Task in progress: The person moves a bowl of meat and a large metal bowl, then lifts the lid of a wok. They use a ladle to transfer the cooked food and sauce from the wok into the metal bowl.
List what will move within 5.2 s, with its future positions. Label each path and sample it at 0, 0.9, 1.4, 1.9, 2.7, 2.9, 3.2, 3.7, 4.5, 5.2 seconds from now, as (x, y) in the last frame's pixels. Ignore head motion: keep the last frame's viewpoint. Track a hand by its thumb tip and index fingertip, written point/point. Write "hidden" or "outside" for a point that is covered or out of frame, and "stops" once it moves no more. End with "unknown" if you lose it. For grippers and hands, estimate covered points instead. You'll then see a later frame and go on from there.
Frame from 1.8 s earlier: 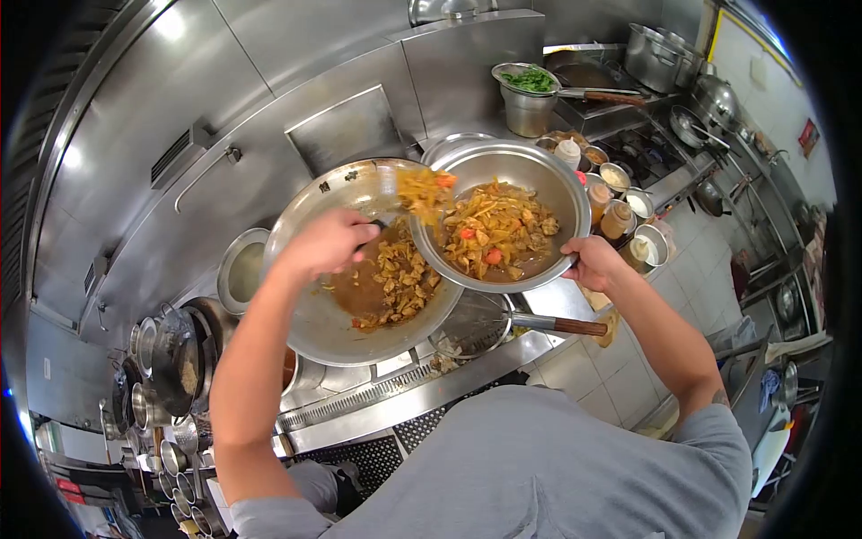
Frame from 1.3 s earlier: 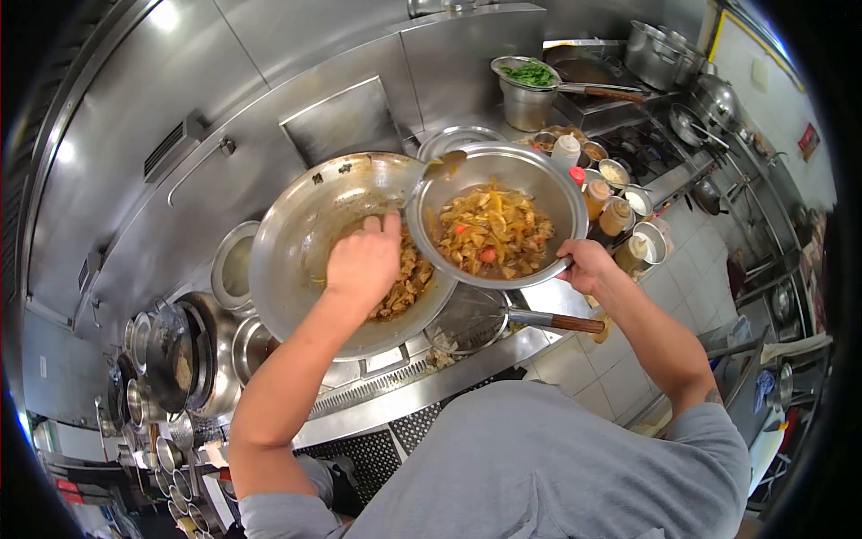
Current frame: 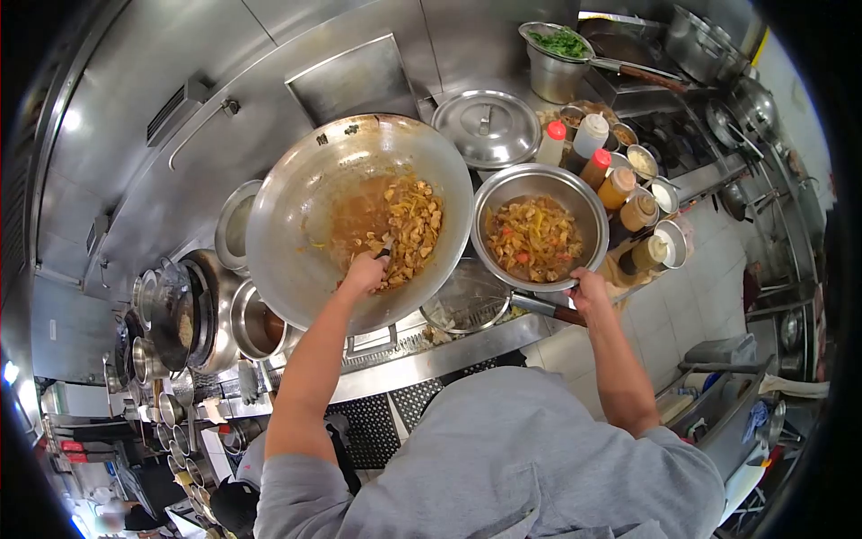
large steel wok: (360, 222) (360, 222) (360, 222) (360, 222) (359, 221) (357, 220) (355, 209) (355, 206) (360, 193) (359, 198)
metal ladle with black handle: (388, 249) (372, 246) (511, 227) (543, 241) (556, 222) (547, 200) (487, 190) (387, 266) (359, 290) (353, 266)
left hand: (385, 258)/(384, 266) (359, 269)/(361, 277) (492, 257)/(489, 270) (530, 296)/(523, 270) (341, 341)/(354, 345) (345, 342)/(358, 347) (354, 343)/(373, 350) (358, 345)/(379, 354) (359, 343)/(378, 345) (354, 345)/(371, 343)
right hand: (574, 270)/(572, 265) (599, 280)/(610, 267) (553, 290)/(547, 282) (530, 265)/(518, 271) (567, 247)/(561, 255) (566, 236)/(564, 237) (528, 230)/(527, 218) (431, 286)/(436, 278) (412, 301)/(417, 295) (398, 277)/(401, 265)

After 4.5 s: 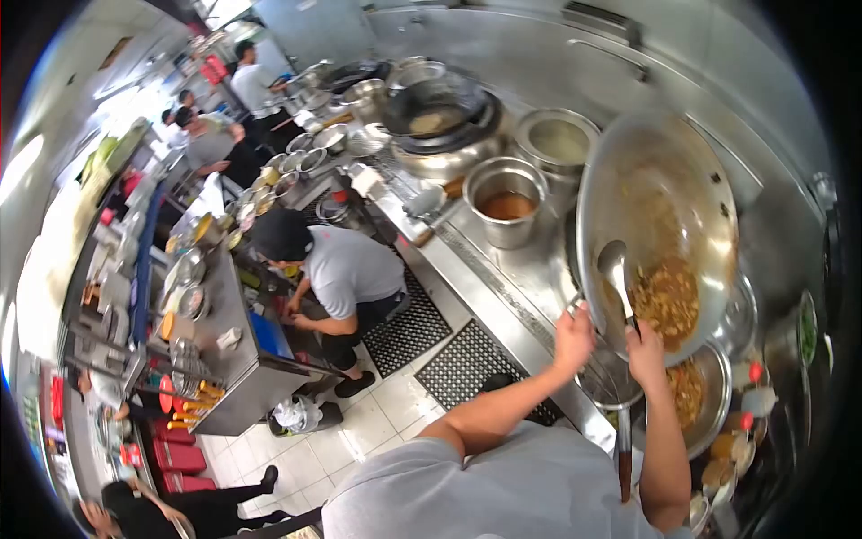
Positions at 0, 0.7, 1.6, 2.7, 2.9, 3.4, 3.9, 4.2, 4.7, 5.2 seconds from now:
metal ladle with black handle: (620, 280) (628, 265) (658, 308) (713, 291) (713, 307) (732, 358) (691, 297) (706, 331) (730, 351) (707, 343)
right hand: (633, 330)/(634, 331) (639, 308)/(643, 305) (655, 353)/(657, 352) (727, 329)/(729, 325) (730, 343)/(731, 337) (740, 399)/(745, 387) (711, 335)/(713, 327) (719, 373)/(722, 362) (733, 394)/(740, 385) (719, 384)/(724, 374)

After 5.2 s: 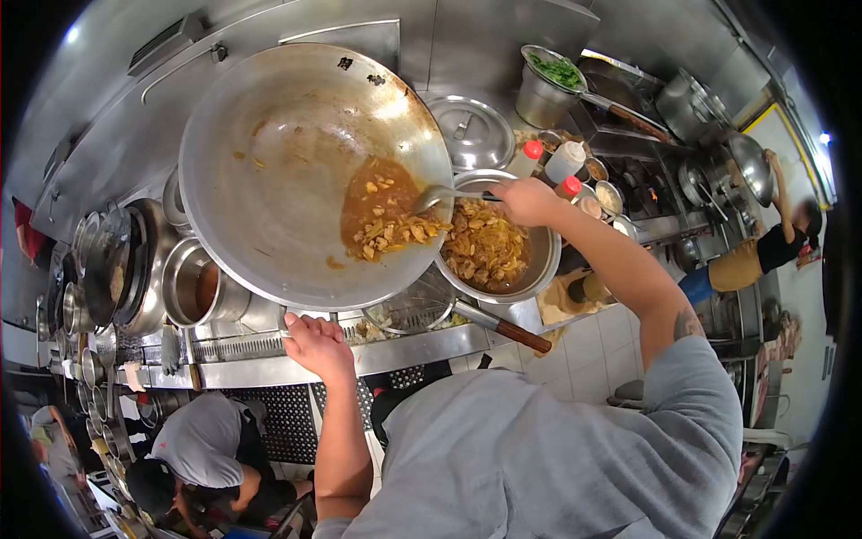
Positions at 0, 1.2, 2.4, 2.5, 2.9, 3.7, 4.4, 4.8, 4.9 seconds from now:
large steel wok: (317, 177) (318, 176) (304, 174) (303, 175) (298, 176) (300, 172) (307, 174) stops
metal ladle with black handle: (453, 194) (436, 223) (449, 196) (461, 195) (292, 138) (401, 139) (446, 187) (464, 191) (421, 190)
right hand: (504, 207)/(500, 194) (490, 245)/(473, 225) (504, 215)/(490, 195) (514, 214)/(498, 192) (354, 163)/(341, 143) (455, 156)/(441, 141) (503, 189)/(485, 178) (525, 207)/(509, 188) (484, 212)/(467, 191)

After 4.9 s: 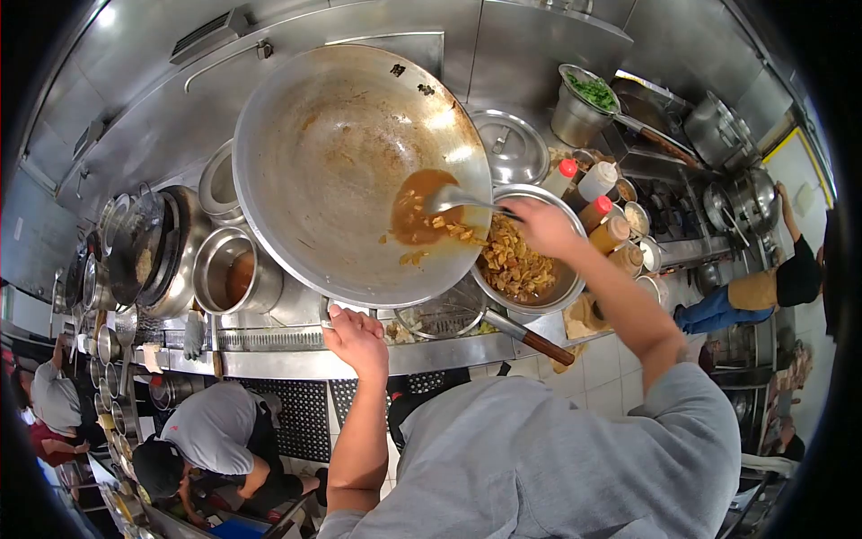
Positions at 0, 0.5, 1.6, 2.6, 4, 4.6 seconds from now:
large steel wok: (362, 175) (345, 188) (330, 201) (359, 177) stops
metal ladle with black handle: (465, 199) (465, 231) (514, 230) (526, 238) (475, 205) (469, 180)
left hand: (332, 306)/(348, 326) (332, 308)/(348, 324) (336, 306)/(355, 310) (336, 305)/(350, 326) stops
right hand: (522, 224)/(508, 204) (522, 256)/(505, 236) (555, 264)/(542, 239) (552, 277)/(545, 245) (525, 242)/(507, 216) (516, 208)/(512, 194)

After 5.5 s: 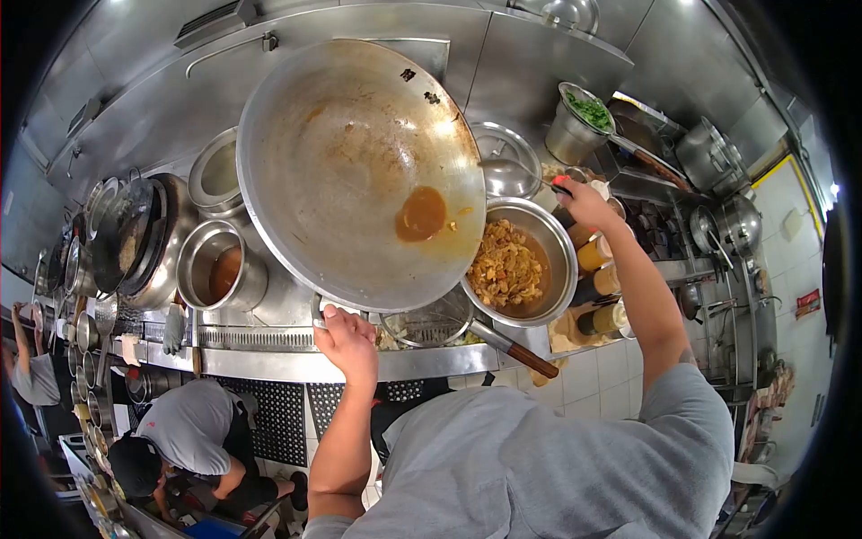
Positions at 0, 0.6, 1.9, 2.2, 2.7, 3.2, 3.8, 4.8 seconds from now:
metal ladle with black handle: (523, 178) (449, 203) (506, 252) (424, 229) (488, 235) (417, 233) (422, 231) (440, 231)
left hand: (324, 306)/(344, 330) (329, 306)/(344, 327) (324, 305)/(337, 320) (324, 307)/(339, 325) (323, 306)/(337, 324) (330, 303)/(343, 309) (328, 303)/(343, 322) (322, 305)/(338, 324)
right hand: (561, 199)/(559, 188) (498, 209)/(493, 199) (508, 296)/(513, 282) (450, 278)/(451, 260) (490, 281)/(497, 269) (431, 273)/(430, 249) (445, 282)/(448, 258) (447, 276)/(455, 260)

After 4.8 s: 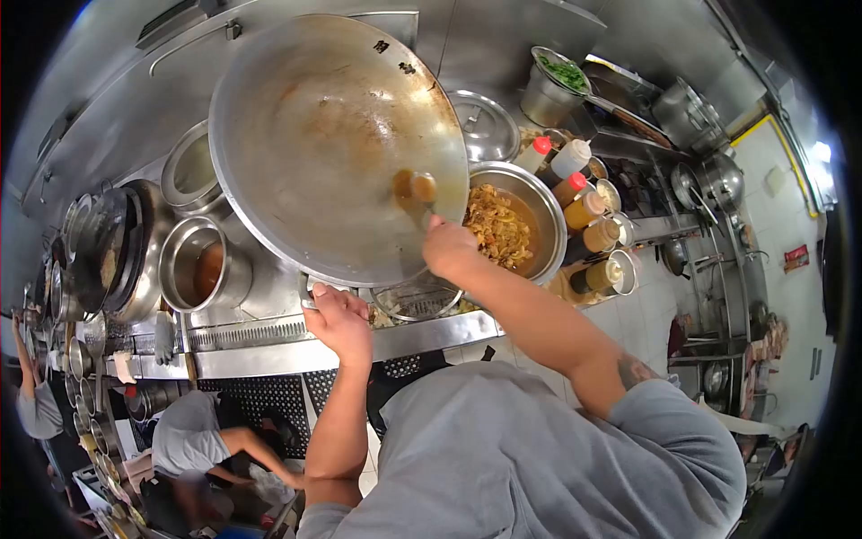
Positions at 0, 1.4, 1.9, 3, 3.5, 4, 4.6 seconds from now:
large steel wok: (339, 151) (335, 151) (323, 171) (335, 179) stops
large metal bowl of stir-fried meat: (506, 224) (506, 224) (506, 224) (506, 224) (510, 224) (519, 231) (521, 255)
metal ladle with black handle: (426, 198) (472, 201) (485, 215) (419, 193) (532, 195) (558, 246) (565, 272)
left hand: (314, 285)/(332, 303) (287, 276)/(305, 294) (252, 276)/(262, 289) (422, 319)/(421, 315) (484, 266)/(482, 267) (488, 269)/(486, 271) (486, 292)/(484, 298)
right hand: (437, 244)/(444, 227) (493, 249)/(498, 232) (503, 254)/(500, 255) (447, 236)/(444, 225) (546, 242)/(546, 225) (565, 264)/(565, 265) (567, 290)/(565, 285)

